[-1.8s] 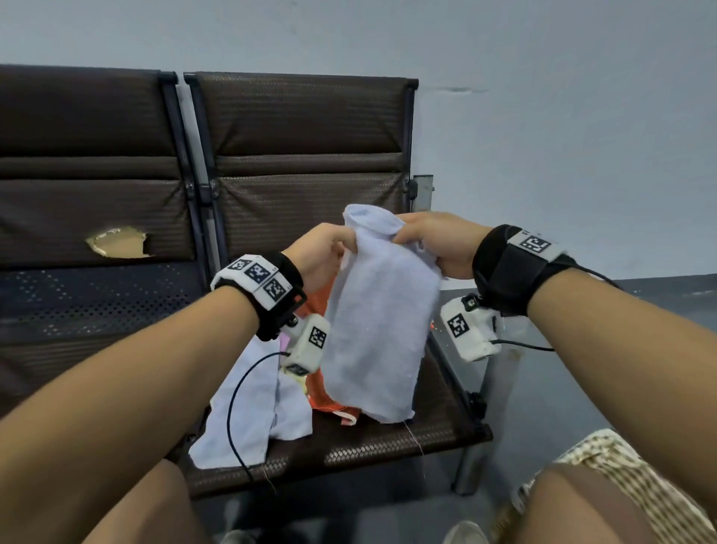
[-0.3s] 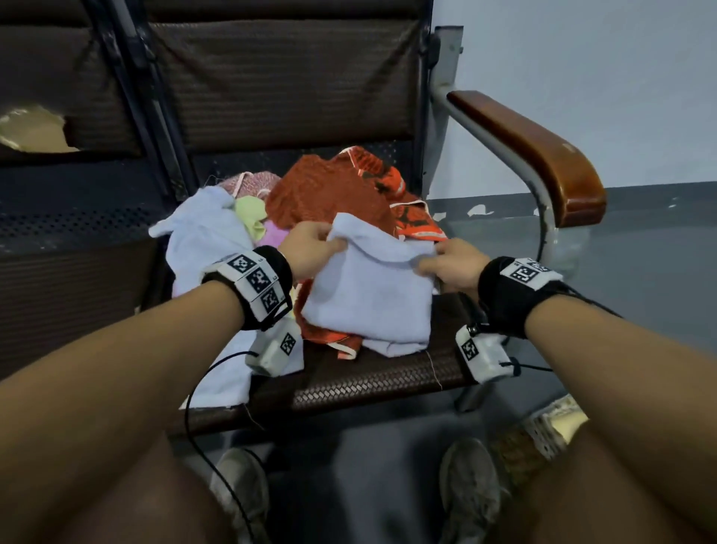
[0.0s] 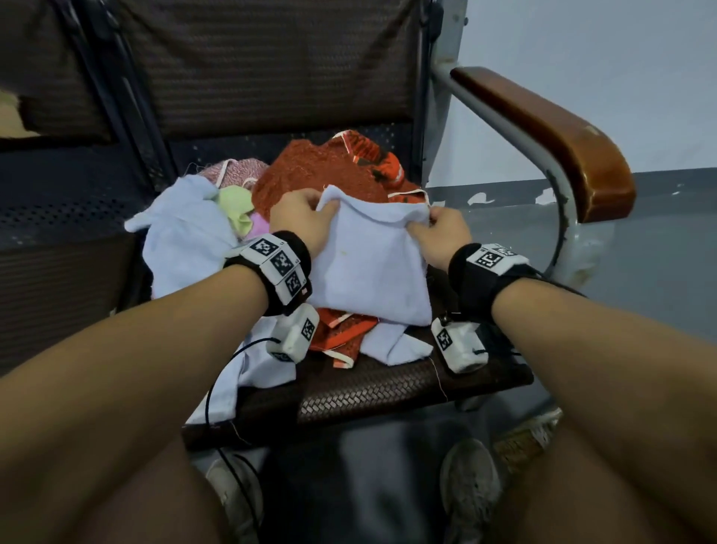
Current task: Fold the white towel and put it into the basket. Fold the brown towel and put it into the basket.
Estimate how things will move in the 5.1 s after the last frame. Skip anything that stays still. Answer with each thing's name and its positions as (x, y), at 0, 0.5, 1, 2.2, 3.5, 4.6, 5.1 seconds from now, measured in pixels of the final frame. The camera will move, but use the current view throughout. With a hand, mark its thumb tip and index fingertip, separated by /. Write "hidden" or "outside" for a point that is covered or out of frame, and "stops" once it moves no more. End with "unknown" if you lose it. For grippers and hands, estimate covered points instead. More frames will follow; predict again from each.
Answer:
white towel: (372, 258) (368, 258) (386, 275) (415, 285) (602, 444) hidden hidden
brown towel with white trim: (316, 174) (316, 174) (316, 174) (316, 174) hidden (317, 215) (317, 209)
left hand: (334, 200)/(333, 211) (340, 310)/(344, 266) (329, 255)/(318, 266) (411, 205)/(388, 206) (588, 445)/(569, 439) (333, 289)/(326, 264) (368, 278)/(336, 256)
right hand: (411, 222)/(414, 232) (380, 328)/(378, 282) (428, 269)/(441, 282) (411, 243)/(406, 238) (615, 423)/(601, 427) (362, 279)/(362, 278) (370, 247)/(370, 258)

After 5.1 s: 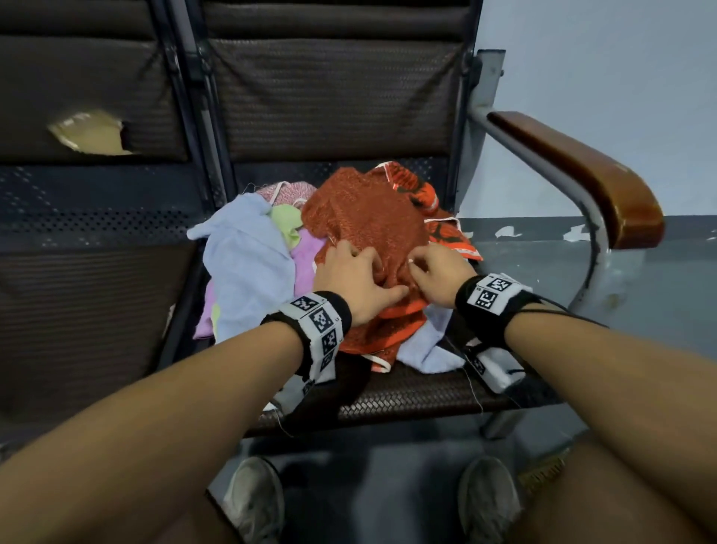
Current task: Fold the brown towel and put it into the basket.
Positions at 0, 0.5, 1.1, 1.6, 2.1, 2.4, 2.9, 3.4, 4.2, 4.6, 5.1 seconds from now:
brown towel with white trim: (367, 224) (369, 250) (362, 259) (355, 263) (369, 252) (376, 247) (373, 270) (378, 266) (387, 273) (398, 278) (397, 278)
left hand: (408, 289)/(378, 268) (375, 231)/(379, 234) (358, 240)/(360, 239) (356, 249)/(346, 222) (335, 215)/(352, 198) (369, 272)/(355, 261) (336, 223)/(347, 227) (374, 205)/(384, 218) (317, 209)/(320, 196) (292, 223)/(305, 197) (292, 217)/(309, 204)
right hand: (410, 263)/(409, 273) (385, 254)/(397, 246) (358, 231)/(385, 235) (406, 243)/(393, 243) (425, 257)/(426, 258) (399, 215)/(411, 219) (418, 244)/(401, 222) (403, 238)/(412, 265) (449, 266)/(434, 266) (445, 293)/(451, 293) (444, 282)/(462, 279)

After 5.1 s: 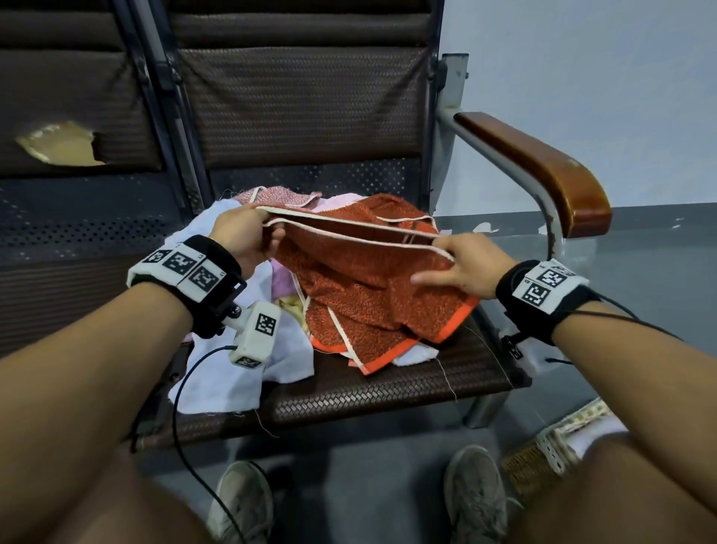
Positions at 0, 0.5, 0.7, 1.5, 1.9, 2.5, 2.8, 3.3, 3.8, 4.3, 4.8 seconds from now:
brown towel with white trim: (370, 275) (381, 287) (381, 280) (386, 199) (391, 185) (422, 234) (408, 159) (393, 251) (380, 299) (368, 283) (373, 288)
left hand: (265, 220)/(281, 207) (300, 258)/(299, 242) (296, 217)/(285, 229) outside/(230, 51) (398, 24)/(409, 68) (394, 110)/(406, 90) (385, 36)/(386, 23) (339, 247)/(344, 238) (350, 281)/(350, 272) (340, 257)/(327, 255) (339, 314)/(354, 277)
right hand: (413, 277)/(431, 273) (469, 242)/(454, 223) (449, 231)/(461, 250) (492, 22)/(515, 82) (424, 26)/(417, 74) (413, 51)/(424, 68) (466, 77)/(467, 80) (439, 255)/(451, 265) (421, 282)/(414, 277) (389, 272)/(394, 269) (404, 309)/(391, 288)

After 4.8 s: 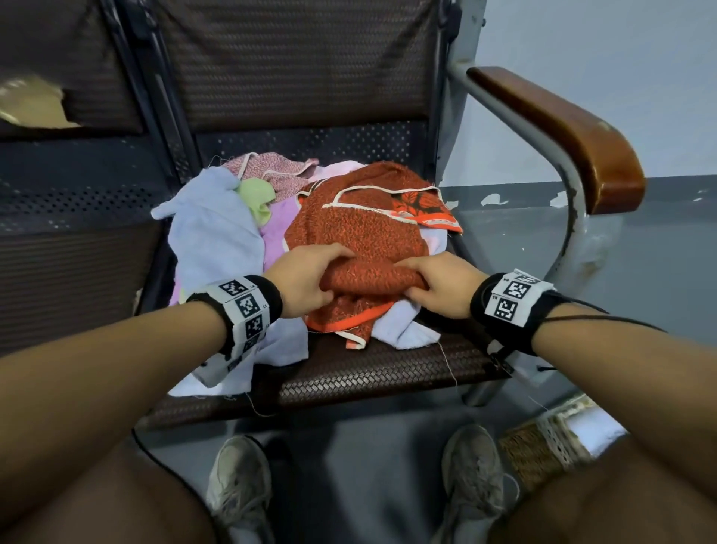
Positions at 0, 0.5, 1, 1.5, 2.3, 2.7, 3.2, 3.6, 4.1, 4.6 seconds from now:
brown towel with white trim: (372, 267) (379, 278) (387, 274) (421, 270) (707, 499) (644, 499) (674, 500) (674, 500) hidden hidden
brown towel with white trim: (375, 191) (375, 191) (375, 191) (375, 191) (375, 191) (375, 191) (375, 191) (375, 191) (338, 246) (336, 238)
left hand: (335, 295)/(352, 255) (344, 235)/(326, 233) (370, 236)/(349, 238) (433, 196)/(413, 178) (690, 501)/(659, 482) unknown
right hand: (406, 290)/(392, 266) (412, 272)/(418, 286) (416, 277)/(419, 272) (434, 223)/(430, 217) outside (671, 485)/(662, 491) (712, 411)/(702, 425) (478, 257)/(472, 269) (367, 269)/(371, 263) (349, 270)/(344, 266)

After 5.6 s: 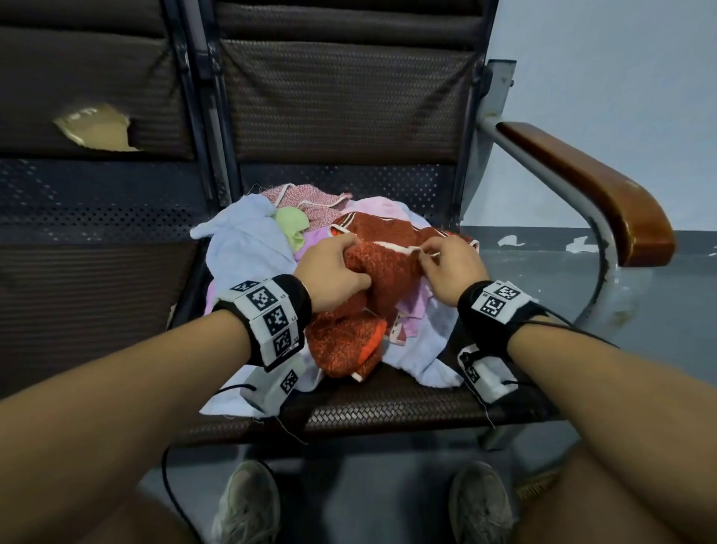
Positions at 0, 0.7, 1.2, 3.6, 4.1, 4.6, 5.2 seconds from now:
brown towel with white trim: (370, 286) (373, 278) (395, 295) (355, 288) (393, 257) (397, 207) (404, 244)
left hand: (363, 278)/(369, 262) (340, 217)/(348, 238) (405, 261)/(395, 251) (302, 213)/(310, 215) (289, 144)/(302, 129) (325, 41)/(330, 48) (320, 65)/(324, 116)
right hand: (419, 254)/(415, 255) (428, 265)/(456, 268) (427, 238)/(439, 258) (418, 294)/(424, 304) (523, 187)/(496, 183) (612, 107)/(578, 123) (521, 123)/(517, 135)

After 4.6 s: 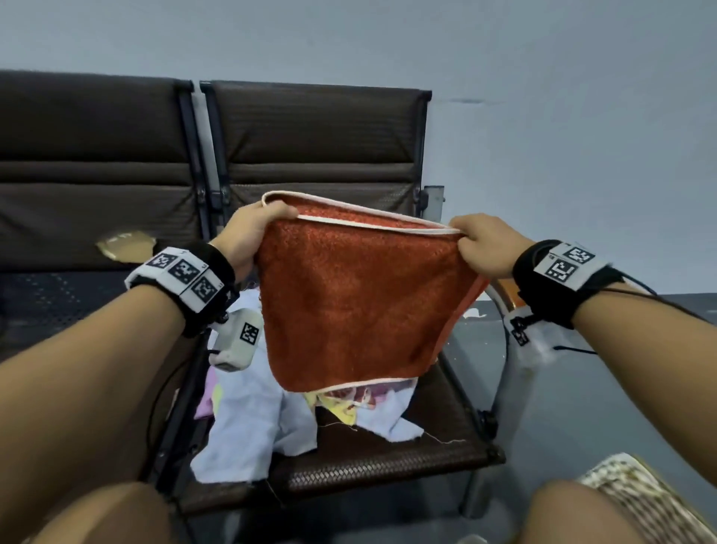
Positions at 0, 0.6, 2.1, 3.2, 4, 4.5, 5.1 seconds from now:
brown towel with white trim: (358, 297) (367, 324) (395, 270) (368, 369) (376, 372) (379, 386) (394, 383)
left hand: (299, 216)/(302, 217) (297, 221)/(300, 248) (369, 260)/(371, 249) (343, 338)/(336, 333) (349, 360)/(347, 352) (350, 355)/(333, 391) (387, 348)/(382, 333)
right hand: (468, 240)/(453, 248) (423, 247)/(426, 252) (429, 262)/(436, 258) (386, 350)/(388, 335) (402, 367)/(399, 368) (397, 377)/(402, 384) (379, 360)/(381, 345)

